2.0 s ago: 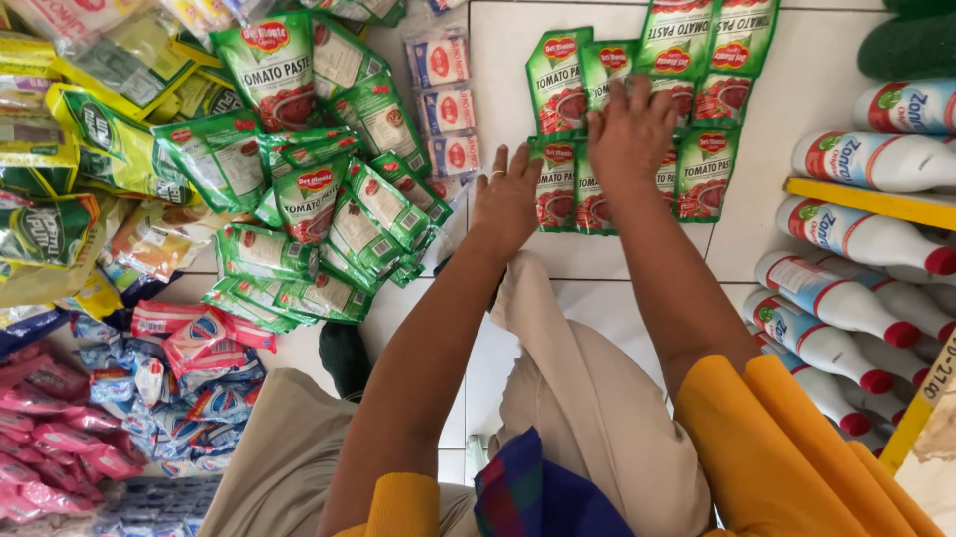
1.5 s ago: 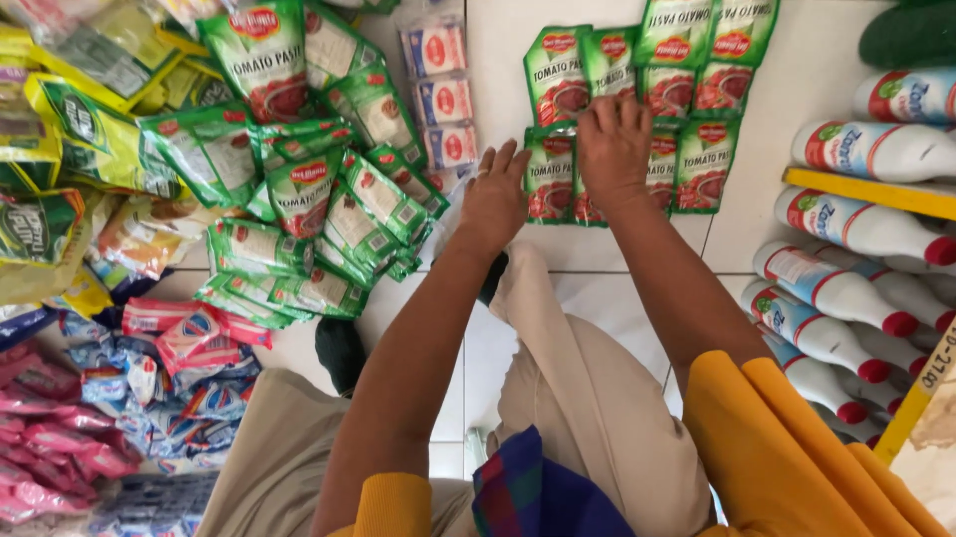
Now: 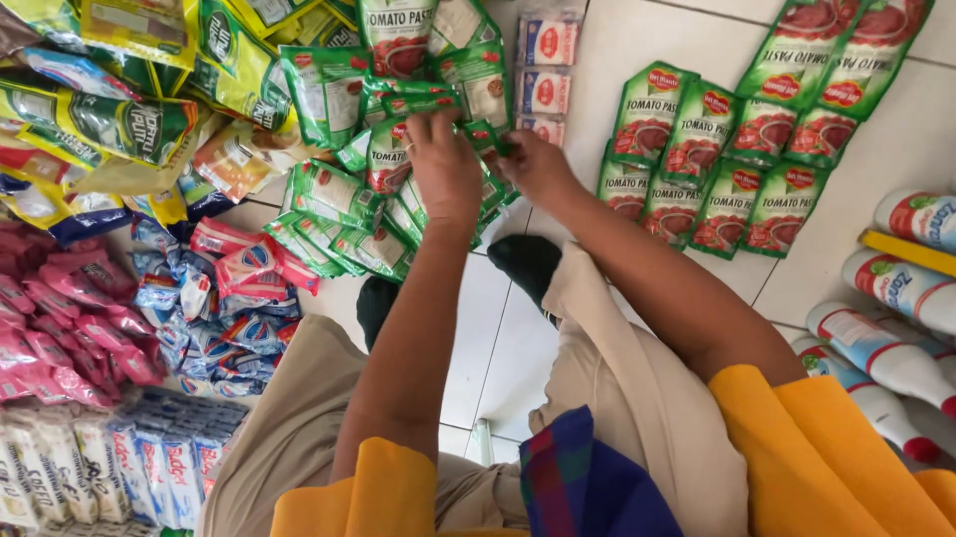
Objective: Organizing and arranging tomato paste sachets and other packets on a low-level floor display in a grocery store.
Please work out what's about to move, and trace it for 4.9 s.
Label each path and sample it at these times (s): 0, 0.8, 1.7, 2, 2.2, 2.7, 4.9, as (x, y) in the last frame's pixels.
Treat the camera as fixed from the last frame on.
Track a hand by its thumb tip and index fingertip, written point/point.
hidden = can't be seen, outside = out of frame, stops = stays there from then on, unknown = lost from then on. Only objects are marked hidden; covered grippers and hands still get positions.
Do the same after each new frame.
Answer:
green tomato paste sachet: (485, 154) (529, 135) (545, 118) (574, 119) (638, 125) (728, 89) (737, 73)
green tomato paste sachet: (481, 87) (481, 87) (486, 87) (545, 115) (583, 133) (669, 105) (627, 103)
left hand: (468, 139)/(465, 117) (518, 126)/(524, 119) (523, 151)/(522, 95) (566, 150)/(553, 102) (614, 161)/(578, 102) (685, 125)/(661, 99) (635, 127)/(624, 95)
right hand: (508, 159)/(507, 140) (548, 171)/(569, 134) (551, 158)/(583, 131) (588, 166)/(618, 139) (655, 167)/(689, 143) (745, 122)/(800, 102) (756, 66)/(780, 36)

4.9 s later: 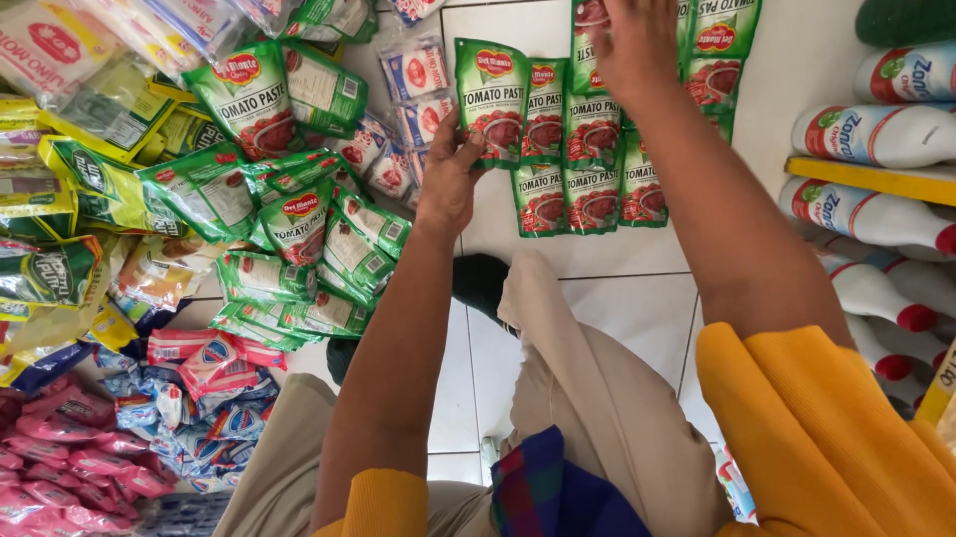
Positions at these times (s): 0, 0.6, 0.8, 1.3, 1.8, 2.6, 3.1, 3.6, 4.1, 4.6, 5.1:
green tomato paste sachet: (600, 30) (605, 54) stops
green tomato paste sachet: (491, 101) (560, 55) (538, 58) (542, 73) stops
green tomato paste sachet: (659, 26) (659, 26) (659, 26) (667, 47) (660, 54) stops
green tomato paste sachet: (297, 227) (297, 227) (297, 227) (297, 227) (297, 227) (297, 227) (297, 227) (297, 227) (297, 227) (291, 233) (331, 200)
left hand: (480, 138)/(465, 106) (538, 119)/(520, 94) (552, 135)/(539, 109) (529, 160)/(509, 119) (532, 157)/(510, 120) (554, 185)/(549, 139) (542, 185)/(527, 140) (523, 195)/(511, 146) (410, 226)/(401, 200) (285, 268)/(222, 265) (324, 262)/(309, 239)
right hand: (579, 38)/(588, 2) (552, 98)/(556, 84) (572, 107)/(573, 98) (659, 20)/(664, 13) (589, 113)/(574, 77) (604, 121)/(611, 89) (599, 104)/(594, 60) (576, 135)/(568, 123) (427, 219)/(422, 197) (372, 280)/(365, 234) (366, 270)/(356, 224)

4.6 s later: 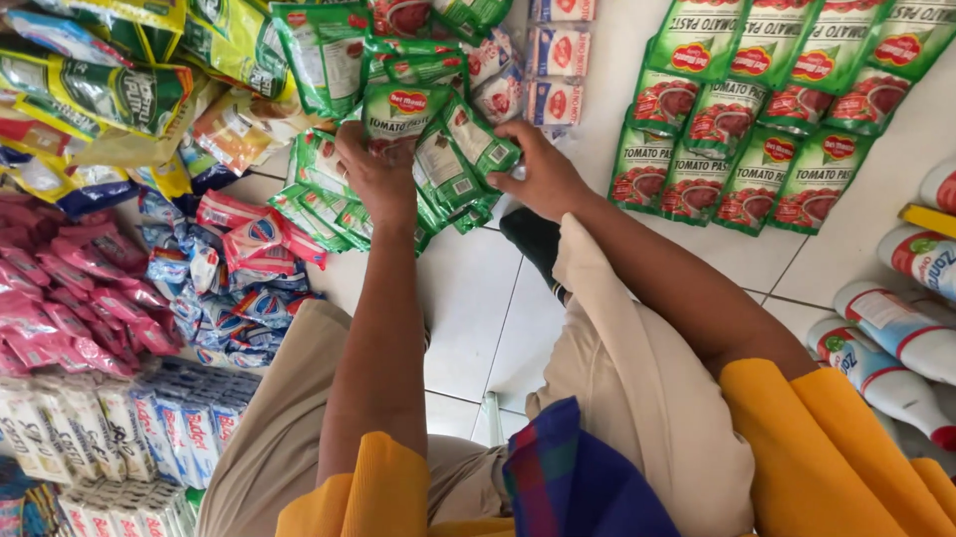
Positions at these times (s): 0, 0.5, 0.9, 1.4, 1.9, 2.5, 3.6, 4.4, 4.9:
green tomato paste sachet: (914, 30) (914, 30) (914, 30) (914, 30) (914, 30) (914, 30) (914, 30) (914, 30) (919, 74)
green tomato paste sachet: (400, 122) (461, 97) (626, 86) (572, 143) (624, 159) (764, 189) (873, 191) (893, 184) (864, 198)
green tomato paste sachet: hidden hidden (451, 153) (457, 152) (590, 164) (731, 178) (813, 183) (806, 183) (792, 180)
left hand: (407, 146)/(356, 119) (474, 140)/(461, 115) (542, 186)/(541, 132) (497, 186)/(461, 146) (600, 204)/(582, 152) (715, 226)/(706, 179) (754, 243)/(757, 191) (740, 245)/(735, 198) (698, 253)/(696, 208)
right hand: (491, 183)/(500, 134) (510, 162)/(509, 115) (603, 128)/(622, 90) (584, 173)/(592, 138) (630, 193)/(630, 159) (763, 223)/(782, 183) (871, 216)/(905, 205) (802, 207)/(838, 190) (895, 96)/(933, 69)

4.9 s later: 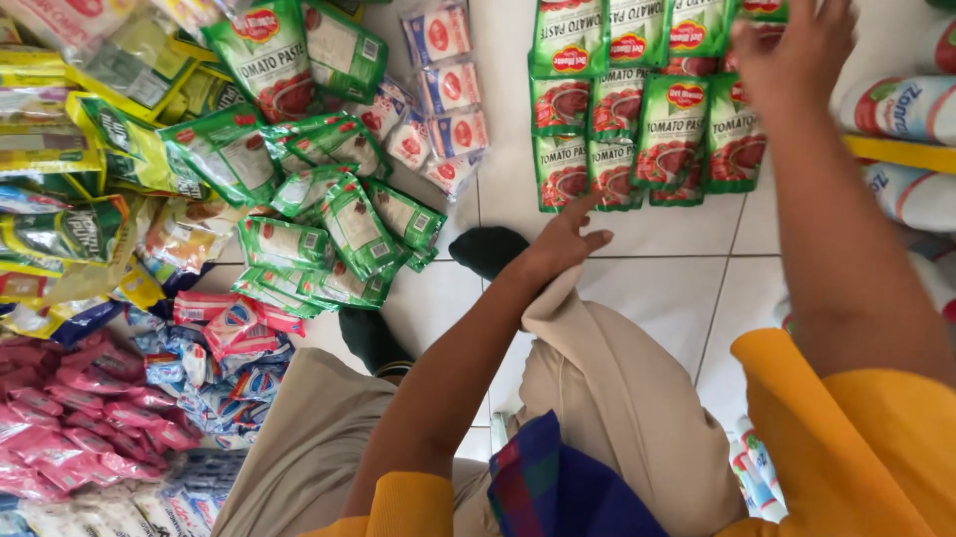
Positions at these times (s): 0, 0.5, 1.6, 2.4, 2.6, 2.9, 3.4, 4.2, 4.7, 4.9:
green tomato paste sachet: (762, 12) (734, 19) (760, 41) stops
green tomato paste sachet: (357, 227) (357, 227) (387, 213) (369, 188) (371, 189) (416, 188) (555, 190) (578, 163) stops
green tomato paste sachet: hidden hidden hidden (411, 252) (416, 252) (504, 183) (602, 206) (643, 170) stops
left hand: (610, 240)/(602, 195) (594, 238)/(584, 194) (358, 242)/(345, 220) (381, 222)/(351, 199) (382, 223)/(350, 198) (432, 220)/(404, 194) (559, 223)/(541, 197) (565, 209)/(542, 148) (546, 220)/(536, 155) (548, 222)/(537, 158)
right hand: (746, 39)/(773, 3) outside (407, 233)/(407, 215) (413, 263)/(411, 205) (433, 254)/(430, 203) (508, 231)/(524, 190) (582, 258)/(604, 206) (679, 228)/(674, 217) (681, 246)/(674, 224) (633, 242)/(629, 194)

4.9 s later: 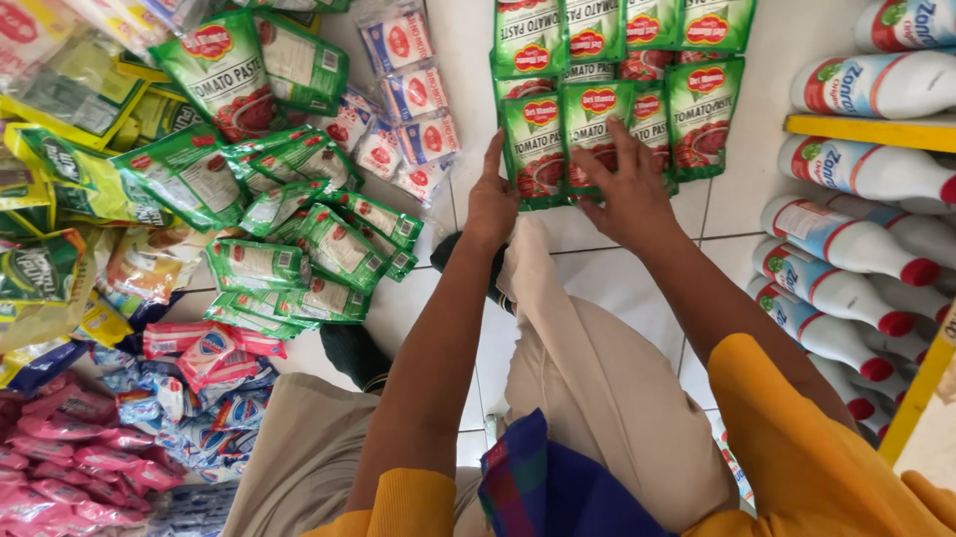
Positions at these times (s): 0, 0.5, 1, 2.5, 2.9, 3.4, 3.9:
green tomato paste sachet: hidden hidden (271, 152) (400, 159) (427, 142) (432, 154) (540, 129)
green tomato paste sachet: (381, 219) (381, 219) (381, 219) (381, 219) (338, 211) (371, 182) (493, 137)
left hand: (511, 195)/(494, 131) (514, 189)/(493, 143) (322, 163)/(296, 109) (343, 174)/(340, 150) (398, 210)/(374, 203) (384, 226)/(350, 196) (469, 187)/(470, 136)
right hand: (594, 203)/(586, 155) (588, 215)/(561, 181) (381, 189)/(362, 157) (417, 162)/(409, 141) (435, 166)/(442, 137) (454, 177)/(444, 155) (538, 177)/(538, 124)

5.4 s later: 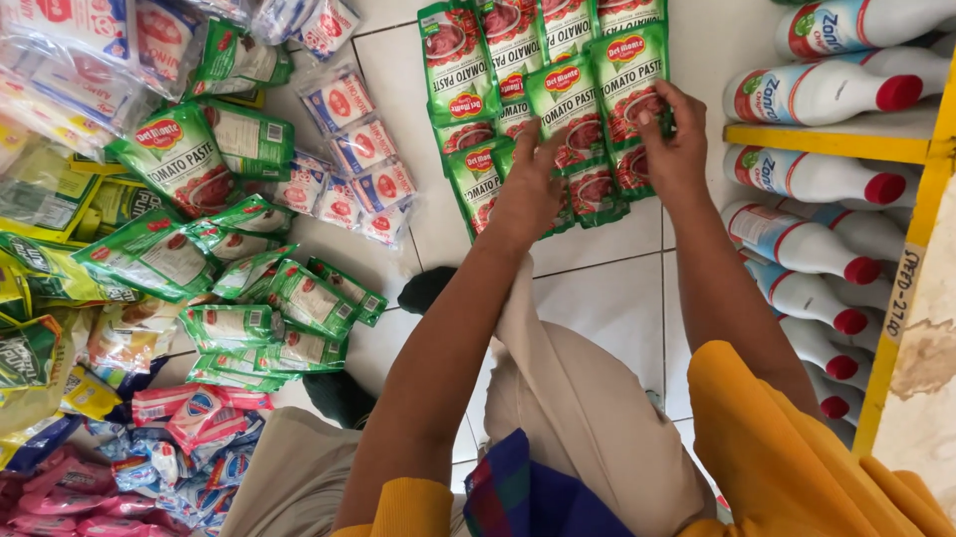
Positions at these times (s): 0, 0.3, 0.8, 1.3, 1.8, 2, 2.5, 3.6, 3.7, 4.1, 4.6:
green tomato paste sachet: (632, 85) (630, 79) (620, 77) (620, 73) (601, 64) stops
green tomato paste sachet: (569, 113) (566, 111) (556, 98) (550, 82) stops
large green tomato paste sachet: (176, 160) (176, 160) (176, 160) (176, 160) (176, 160) (176, 160) (176, 160) (395, 189) (421, 164) (504, 124) (507, 123)
green tomato paste sachet: hidden hidden hidden hidden (188, 258) (188, 258) (203, 250) (226, 215) (228, 211) (404, 170) (432, 137)
left hand: (565, 189)/(563, 136) (571, 219)/(571, 172) (568, 215)/(558, 159) (540, 226)/(542, 175) (388, 243)/(377, 225) (301, 251)/(278, 230) (276, 267)/(270, 243) (239, 195)/(201, 181) (248, 195)/(231, 186) (388, 161)/(372, 151) (459, 180)/(431, 152)
right hand: (643, 117)/(659, 85) (620, 149)/(643, 99) (627, 144)/(639, 97) (629, 159)/(627, 110) (378, 245)/(357, 229) (327, 256)/(307, 237) (310, 242)/(301, 231) (397, 228)/(404, 174) (418, 211)/(432, 158) (495, 162)/(527, 115) (495, 174)/(509, 131)

